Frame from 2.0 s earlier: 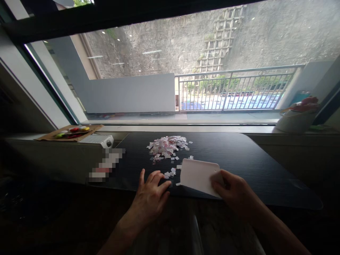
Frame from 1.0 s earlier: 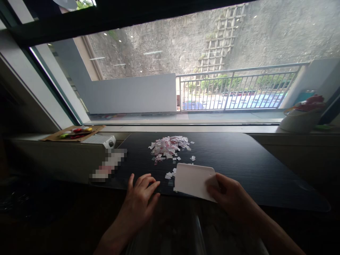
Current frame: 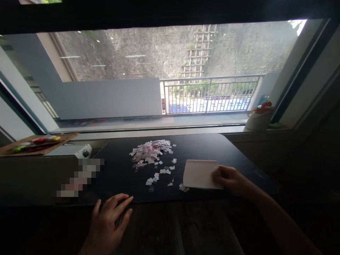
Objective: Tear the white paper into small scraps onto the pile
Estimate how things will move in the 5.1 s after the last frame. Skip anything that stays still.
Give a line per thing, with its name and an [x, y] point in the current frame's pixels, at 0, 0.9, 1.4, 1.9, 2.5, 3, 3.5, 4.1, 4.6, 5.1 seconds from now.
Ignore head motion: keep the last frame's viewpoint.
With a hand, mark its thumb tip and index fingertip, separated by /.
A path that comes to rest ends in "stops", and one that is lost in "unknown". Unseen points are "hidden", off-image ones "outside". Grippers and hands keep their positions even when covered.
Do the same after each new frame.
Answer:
white plastic scraper: [202, 174] [195, 176] [197, 181] [185, 165] [190, 179] [182, 175] [193, 180] [194, 174] [169, 174] [168, 181]
right hand: [213, 178]/[213, 180] [209, 177]/[202, 169] [212, 180]/[203, 173] [197, 167]/[194, 166] [202, 176]/[198, 173] [195, 175]/[193, 174] [206, 179]/[204, 178] [207, 177]/[205, 176] [178, 177]/[178, 178] [179, 183]/[179, 184]

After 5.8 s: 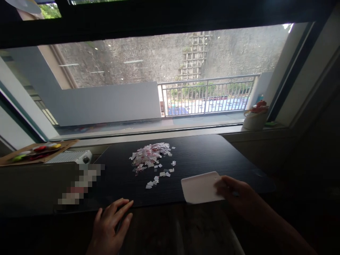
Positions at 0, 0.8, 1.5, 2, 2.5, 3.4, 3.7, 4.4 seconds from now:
white plastic scraper: [202, 188] [208, 184] [168, 177] [173, 174] [173, 173] [178, 176] [183, 177] [178, 185]
right hand: [219, 187]/[219, 191] [223, 187]/[224, 191] [179, 179]/[177, 179] [183, 177]/[181, 177] [182, 177]/[180, 177] [187, 179]/[185, 180] [194, 180]/[192, 180] [189, 185]/[188, 186]

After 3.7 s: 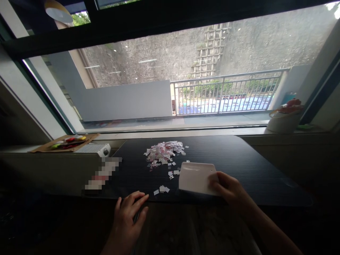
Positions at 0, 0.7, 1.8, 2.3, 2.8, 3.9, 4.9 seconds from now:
white plastic scraper: [198, 178] [193, 185] [177, 177] [187, 179] [185, 176] [175, 178] [224, 176]
left hand: [143, 207]/[149, 197] [142, 207]/[148, 197] [144, 207]/[149, 197] [144, 208]/[151, 199] [144, 208]/[150, 199] [144, 208]/[150, 199] [146, 176]/[145, 171]
right hand: [210, 182]/[208, 182] [205, 187]/[203, 188] [192, 179]/[190, 181] [202, 180]/[199, 180] [197, 181]/[195, 183] [190, 180]/[186, 182] [240, 181]/[237, 182]

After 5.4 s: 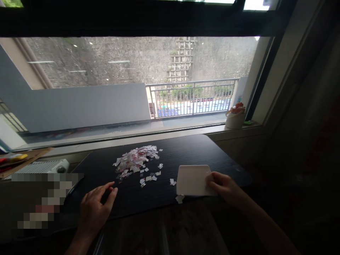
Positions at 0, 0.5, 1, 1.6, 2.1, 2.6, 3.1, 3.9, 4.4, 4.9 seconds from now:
white plastic scraper: [195, 181] [195, 179] [195, 181] [184, 172] [185, 177] [187, 178] [188, 176] [187, 178] [186, 180] [181, 168]
right hand: [207, 183]/[207, 184] [207, 181]/[204, 180] [207, 180]/[203, 179] [195, 171]/[192, 171] [198, 175]/[192, 171] [200, 174]/[193, 170] [200, 174]/[194, 170] [200, 174]/[194, 171] [200, 176]/[194, 173] [190, 168]/[187, 166]

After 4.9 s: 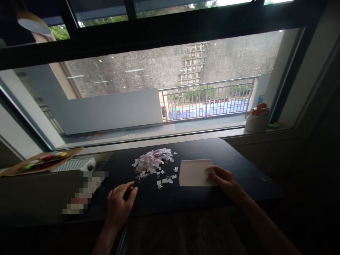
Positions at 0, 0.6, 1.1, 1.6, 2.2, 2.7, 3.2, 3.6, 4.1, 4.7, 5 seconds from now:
white plastic scraper: [197, 173] [180, 171] [180, 172] [184, 172] [183, 176] [181, 177] [181, 178] [182, 183] [182, 192] stops
right hand: [207, 173]/[203, 171] [189, 174]/[186, 170] [191, 173]/[187, 172] [196, 174]/[192, 172] [196, 176]/[192, 176] [193, 177]/[189, 175] [191, 180]/[189, 181] [193, 183]/[191, 185] [195, 191]/[192, 193] stops

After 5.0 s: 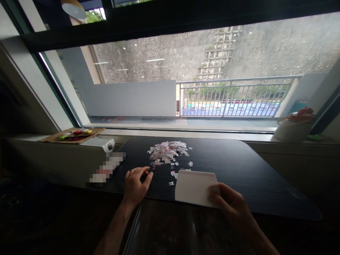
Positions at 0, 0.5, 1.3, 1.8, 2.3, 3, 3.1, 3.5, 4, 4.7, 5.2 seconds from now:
white plastic scraper: [197, 188] [220, 170] [220, 172] [208, 170] [235, 180] [223, 183] [219, 182] [228, 190] [234, 192] [223, 190] [209, 164]
left hand: [151, 173]/[151, 169] [151, 173]/[151, 169] [151, 173]/[150, 170] [151, 173]/[149, 170] [151, 176]/[149, 171] [158, 213]/[163, 199] stops
right hand: [211, 190]/[207, 190] [228, 175]/[226, 174] [232, 173]/[230, 175] [220, 175]/[220, 171] [248, 187]/[248, 185] [239, 192]/[237, 186] [234, 189]/[231, 183] [244, 197]/[247, 194] [251, 201]/[251, 197] [240, 195]/[242, 193] [221, 169]/[220, 168]

